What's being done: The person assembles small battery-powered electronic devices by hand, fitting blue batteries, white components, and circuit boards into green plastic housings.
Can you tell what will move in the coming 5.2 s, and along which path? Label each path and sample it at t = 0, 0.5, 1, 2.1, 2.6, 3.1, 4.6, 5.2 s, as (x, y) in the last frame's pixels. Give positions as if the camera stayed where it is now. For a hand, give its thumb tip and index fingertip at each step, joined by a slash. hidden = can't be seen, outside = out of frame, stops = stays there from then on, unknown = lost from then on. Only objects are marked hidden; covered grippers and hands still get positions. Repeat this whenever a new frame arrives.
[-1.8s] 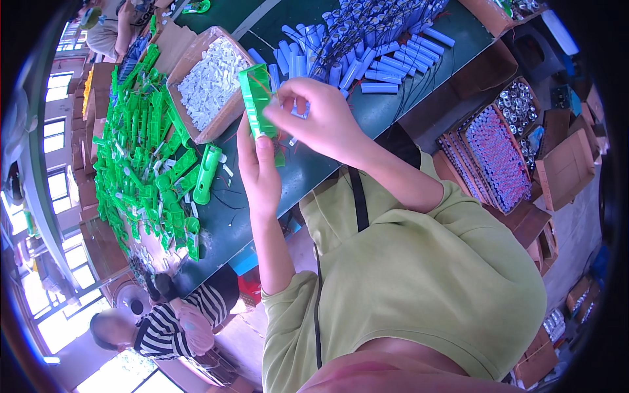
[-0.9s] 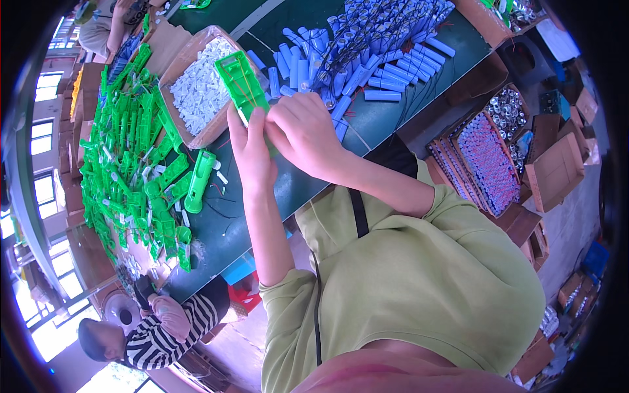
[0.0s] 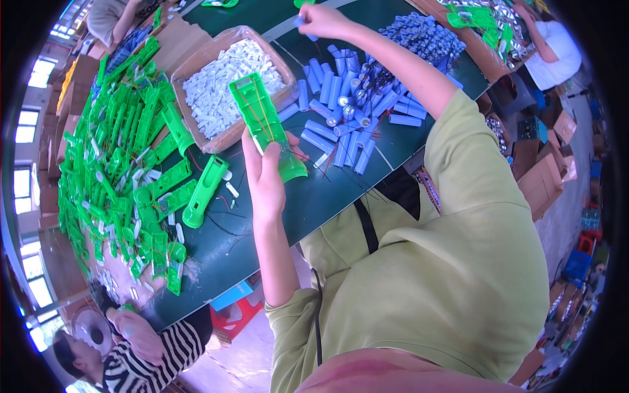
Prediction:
green plastic housing: (265, 123) (270, 120) (269, 131) (210, 172) (199, 182) (211, 174) (204, 174) (217, 170)
blue cylindrical battery: (307, 28) (279, 118) (274, 124) (198, 161) (188, 174) (201, 164) (189, 161) (206, 158)
small white plastic piece: hidden hidden hidden hidden hidden (219, 127) (219, 157) (216, 122)
left hand: (274, 145)/(262, 119) (284, 146)/(265, 116) (283, 149)/(266, 124) (219, 178)/(218, 163) (203, 192)/(200, 176) (218, 182)/(213, 166) (207, 188)/(212, 162) (226, 181)/(216, 159)
right hand: (301, 31)/(303, 24) (271, 112)/(263, 94) (267, 114)/(262, 98) (233, 101)/(225, 93) (206, 127)/(210, 120) (202, 125)/(212, 132) (220, 149)/(209, 148) (218, 124)/(219, 123)

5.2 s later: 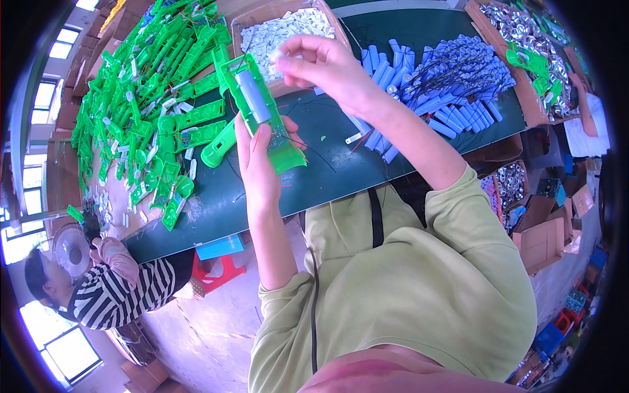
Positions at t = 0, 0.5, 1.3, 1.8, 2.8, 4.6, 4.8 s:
green plastic housing: (259, 110) (274, 112) (278, 125) (285, 123) outside outside outside
green plastic housing: hidden hidden hidden hidden (170, 122) (226, 63) (227, 61)
blue cylindrical battery: (253, 95) (270, 98) (276, 113) (283, 110) outside outside outside
small white plastic piece: (276, 65) (269, 59) (254, 66) (275, 66) hidden hidden hidden
left hand: (265, 122)/(260, 101) (279, 125)/(275, 106) (280, 140)/(281, 117) (282, 137)/(284, 114) (163, 129)/(176, 115) (231, 90)/(211, 76) (225, 100)/(213, 88)
right hand: (278, 66)/(277, 67) (272, 60)/(266, 48) (260, 60)/(244, 61) (279, 75)/(260, 65) outside (207, 42)/(198, 39) (222, 25)/(214, 23)

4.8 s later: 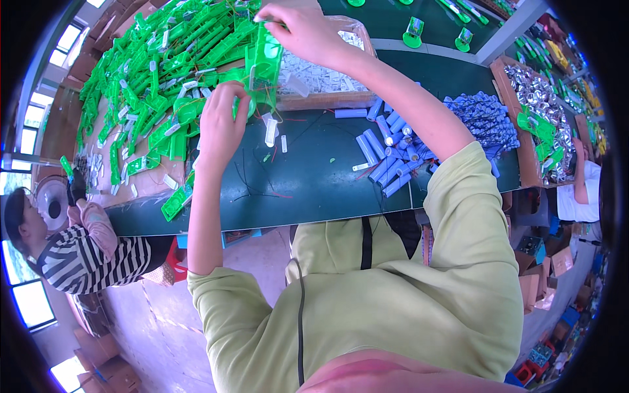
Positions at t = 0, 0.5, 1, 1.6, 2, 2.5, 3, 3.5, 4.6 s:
green plastic housing: (263, 64) (262, 49) (275, 27) (313, 95) (387, 118) (416, 174) (400, 187) (389, 160) (373, 99)
left hand: (251, 101)/(243, 86) (238, 58)/(274, 53) (269, 72)/(286, 52) (301, 119)/(318, 113) (370, 153)/(371, 130) (392, 194)/(391, 173) (373, 199)/(391, 189) (372, 188)/(364, 147) (372, 113)/(372, 99)
right hand: (269, 27)/(262, 22) outside (389, 158)/(377, 124) (436, 205)/(412, 172) (430, 152)/(415, 128) (458, 136)/(445, 121) (414, 161)/(419, 144) (452, 165)/(427, 125) (429, 90)/(432, 90)

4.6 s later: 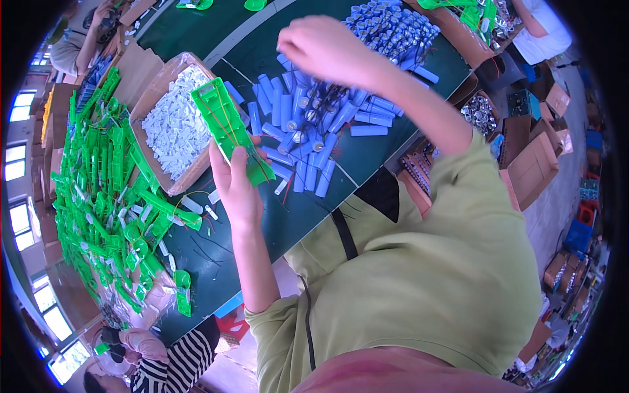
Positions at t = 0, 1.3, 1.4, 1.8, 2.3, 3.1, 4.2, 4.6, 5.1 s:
green plastic housing: (231, 130) (217, 158) (213, 159) (176, 205) (174, 205) (184, 208) (220, 24) (238, 8) (222, 7)
green plastic housing: (172, 209) (172, 209) (172, 209) (172, 209) (172, 209) (172, 209) (172, 209) (148, 218) (100, 200)
blue cylindrical battery: hidden (204, 163) (198, 163) (164, 203) (164, 206) (174, 211) (203, 23) (225, 6) (201, 17)
small white plastic piece: hidden hidden hidden hidden (165, 136) (150, 166) hidden hidden hidden
left hand: (238, 146)/(233, 127) (234, 169)/(217, 150) (231, 169)/(214, 151) (188, 215)/(181, 198) (184, 218)/(179, 202) (204, 221)/(185, 199) (162, 203)/(150, 208) (158, 212)/(135, 217) (95, 208)/(82, 207)
right hand: (285, 59)/(290, 54) (205, 137)/(205, 130) (202, 140)/(200, 130) (170, 147)/(159, 136) (172, 133)/(166, 132) (155, 161)/(154, 147) (191, 10)/(191, 10) outside (151, 212)/(141, 200)

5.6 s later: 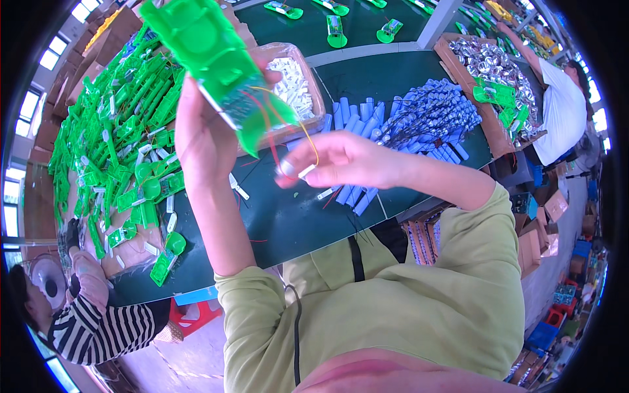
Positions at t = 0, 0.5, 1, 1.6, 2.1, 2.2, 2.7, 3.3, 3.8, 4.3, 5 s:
green plastic housing: (216, 67) (203, 63) (307, 48) (333, 85) (318, 73) (301, 61) (285, 60) (285, 60) (288, 62) (281, 57) (280, 65)
blue cylindrical battery: hidden hidden hidden hidden hidden hidden hidden hidden hidden (410, 92) (387, 77)
left hand: (183, 78)/(230, 37) (183, 71)/(208, 51) (288, 74)/(293, 52) (294, 80)/(314, 85) (275, 68)/(297, 57) (268, 60)/(290, 51) (253, 63)/(262, 48) (265, 62)/(269, 47) (283, 70)/(278, 54) (272, 73)/(268, 50) (283, 76)/(281, 54)
right hand: (310, 173)/(281, 166) (436, 25)/(371, 17) outside (383, 14)/(329, 19) (386, 26)/(362, 17) (362, 61)/(359, 50) (301, 89)/(308, 80) (296, 73)/(302, 74) (296, 100)/(302, 98) (412, 92)/(410, 87) (384, 74)/(381, 66)

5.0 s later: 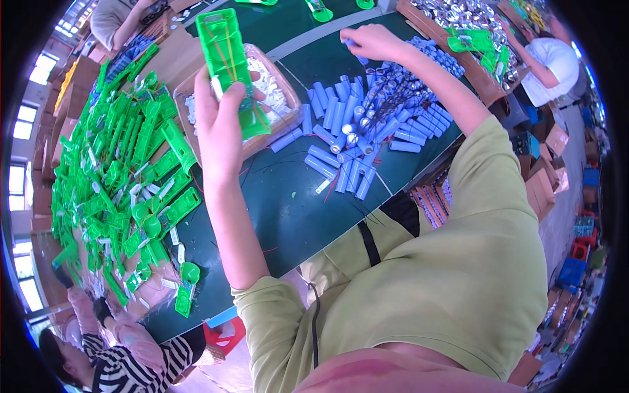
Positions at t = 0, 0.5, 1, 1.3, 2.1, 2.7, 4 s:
green plastic housing: (232, 73) (257, 62) (256, 65) (243, 77) (102, 156) (111, 144) (179, 89)
blue cylindrical battery: (356, 50) (275, 51) (264, 57) (242, 59) (79, 144) (89, 130) (173, 69)
small white plastic piece: hidden hidden hidden hidden hidden (227, 77) (252, 68)
left hand: (241, 82)/(234, 59) (273, 85)/(253, 57) (274, 84)/(260, 62) (247, 83)/(244, 68) (98, 156)/(94, 143) (106, 146)/(106, 130) (191, 110)/(177, 76)
right hand: (351, 47)/(346, 41) (268, 32)/(276, 16) (259, 34)/(269, 20) (243, 31)/(248, 13) (237, 73)/(237, 70) (233, 80)/(229, 73) (255, 94)/(231, 61)

